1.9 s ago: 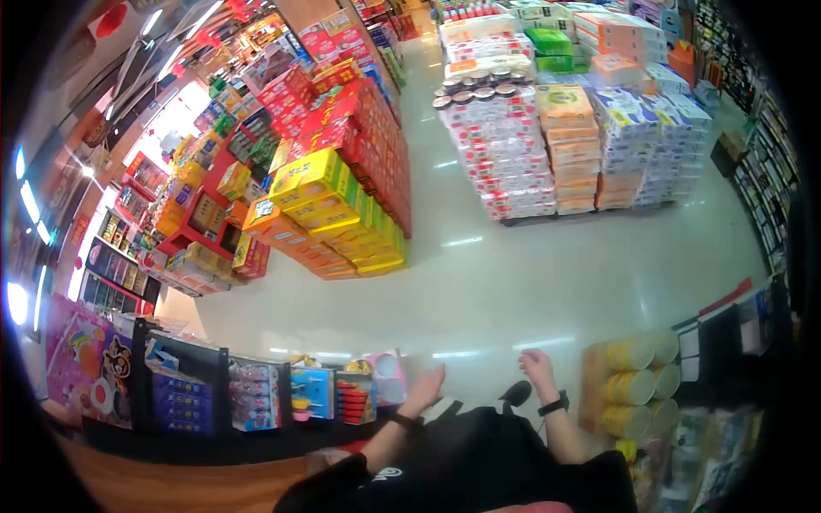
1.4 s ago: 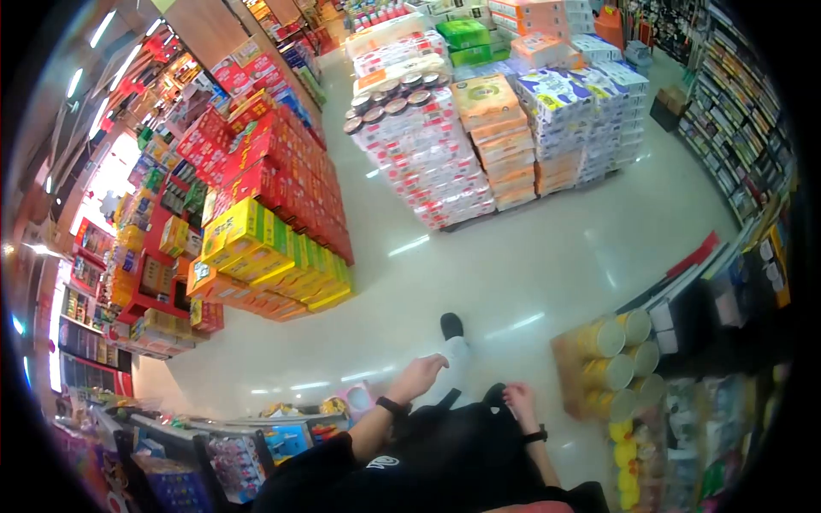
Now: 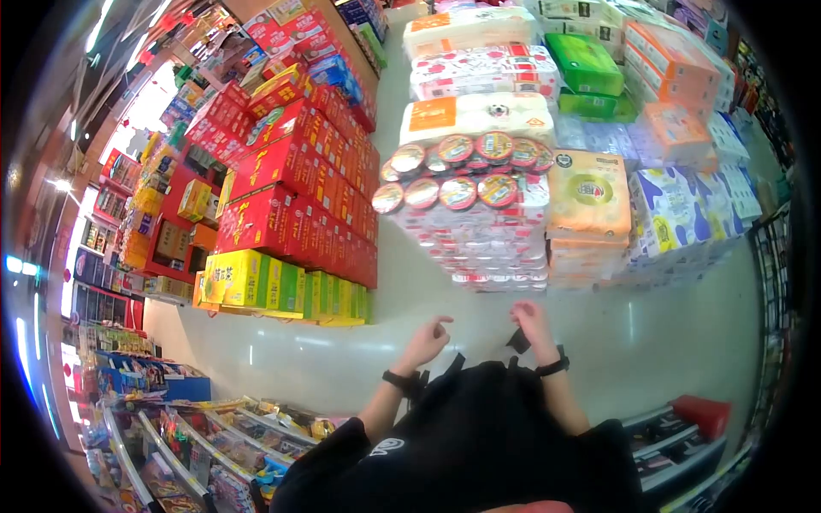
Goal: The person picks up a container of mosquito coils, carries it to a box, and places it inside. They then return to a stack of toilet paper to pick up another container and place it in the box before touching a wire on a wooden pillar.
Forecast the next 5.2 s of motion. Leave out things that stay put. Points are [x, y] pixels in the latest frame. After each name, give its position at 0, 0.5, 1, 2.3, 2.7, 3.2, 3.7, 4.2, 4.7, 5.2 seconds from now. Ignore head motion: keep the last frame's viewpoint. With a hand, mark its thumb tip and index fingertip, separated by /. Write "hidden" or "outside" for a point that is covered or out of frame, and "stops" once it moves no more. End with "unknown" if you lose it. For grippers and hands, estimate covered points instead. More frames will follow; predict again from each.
round pink mosquito coil container: [498, 190] [498, 190] [499, 190] [514, 330] [504, 463] outside outside outside outside outside
left hand: [446, 337]/[450, 322] [483, 257]/[478, 237] [500, 230]/[487, 206] [511, 359]/[498, 351] [503, 487]/[498, 480] outside outside outside outside outside
right hand: [516, 310]/[513, 304] [533, 264]/[533, 252] [513, 208]/[519, 178] [551, 329]/[505, 315] [533, 466]/[485, 463] outside outside outside outside outside

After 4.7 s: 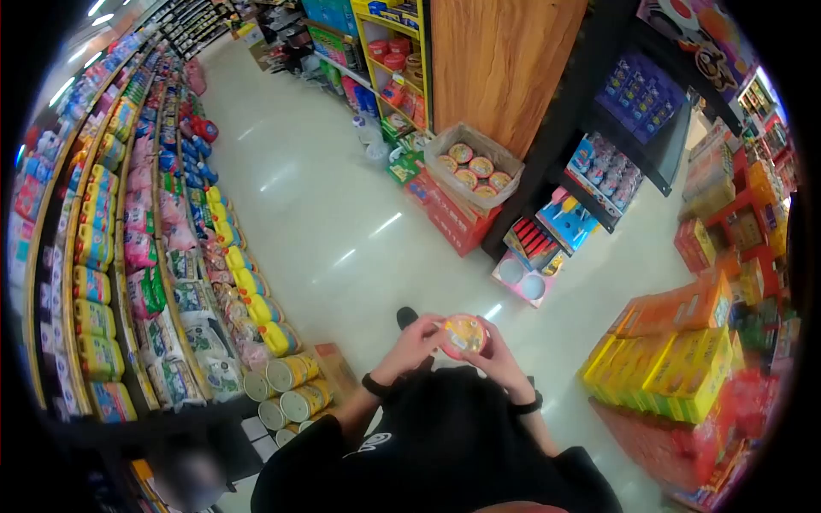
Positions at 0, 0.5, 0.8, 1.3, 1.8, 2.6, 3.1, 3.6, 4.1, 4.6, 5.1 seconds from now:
round pink mosquito coil container: [463, 335] [403, 233] [418, 191] [467, 151] [459, 157] [447, 165] [447, 165] [447, 165] hidden hidden hidden
left hand: [444, 330]/[443, 320] [395, 252]/[391, 221] [411, 208]/[407, 182] [463, 157]/[460, 147] [462, 148]/[463, 146] [423, 166]/[430, 169] [424, 184]/[432, 188] [462, 256]/[465, 258] [520, 357]/[520, 353] [562, 457]/[560, 458] [581, 472]/[580, 471]
right hand: [465, 353]/[476, 318] [407, 260]/[424, 221] [425, 208]/[436, 183] [476, 163]/[483, 162] [469, 167]/[477, 164] [501, 213]/[508, 219] [451, 288]/[456, 293] [465, 341]/[467, 340] [443, 439]/[447, 440] [471, 473]/[470, 473] [516, 508]/[511, 507]

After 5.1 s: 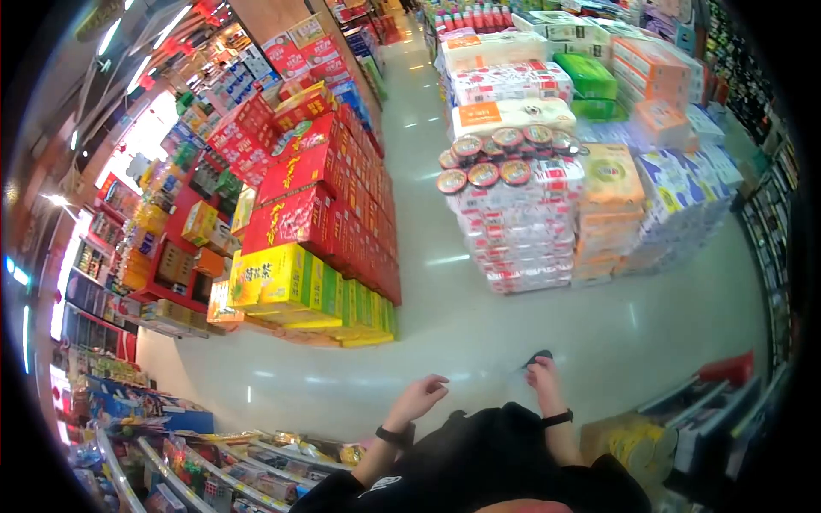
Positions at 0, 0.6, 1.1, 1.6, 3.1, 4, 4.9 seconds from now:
round pink mosquito coil container: [514, 172] [514, 172] [514, 172] [520, 168] [579, 361] [470, 493] [399, 510]
left hand: [445, 390]/[446, 382] [498, 284]/[493, 270] [504, 170]/[501, 144] [517, 167]/[508, 141] [613, 353]/[560, 375] [492, 485]/[451, 508] outside/[371, 510]
right hand: [533, 365]/[536, 359] [560, 275]/[559, 263] [539, 188]/[541, 166] [530, 175]/[532, 156] [617, 351]/[558, 357] [490, 484]/[450, 500] [414, 503]/[392, 503]

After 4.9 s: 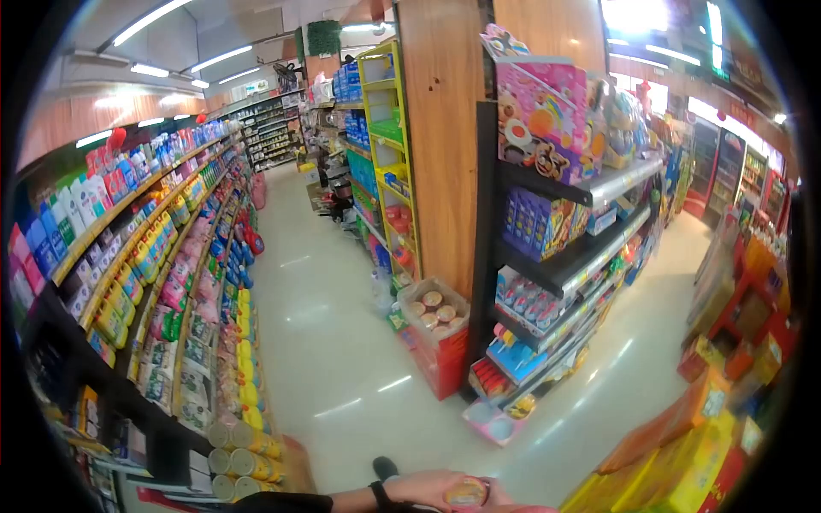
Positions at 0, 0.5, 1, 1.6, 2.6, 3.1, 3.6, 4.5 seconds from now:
round pink mosquito coil container: [466, 492] [372, 423] [311, 376] [345, 340] [452, 324] stops
left hand: [475, 507]/[493, 496] [361, 436]/[383, 417] [313, 393]/[311, 369] [343, 349]/[344, 332] [394, 293]/[401, 290] [396, 264]/[403, 266] [417, 92]/[414, 90] [425, 85]/[428, 93]
right hand: [457, 506]/[474, 474] [368, 432]/[392, 403] [307, 382]/[325, 358] [340, 349]/[355, 333] [453, 324]/[465, 326] [449, 315]/[461, 320] [455, 254]/[465, 249] [447, 236]/[457, 229]

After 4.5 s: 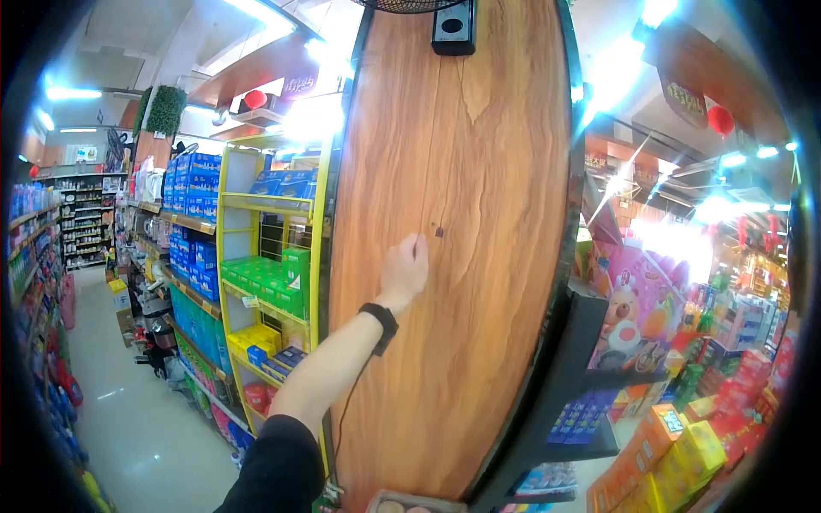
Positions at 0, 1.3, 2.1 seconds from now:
left hand: [421, 239]/[418, 254] [348, 211]/[344, 230] [427, 209]/[437, 203]

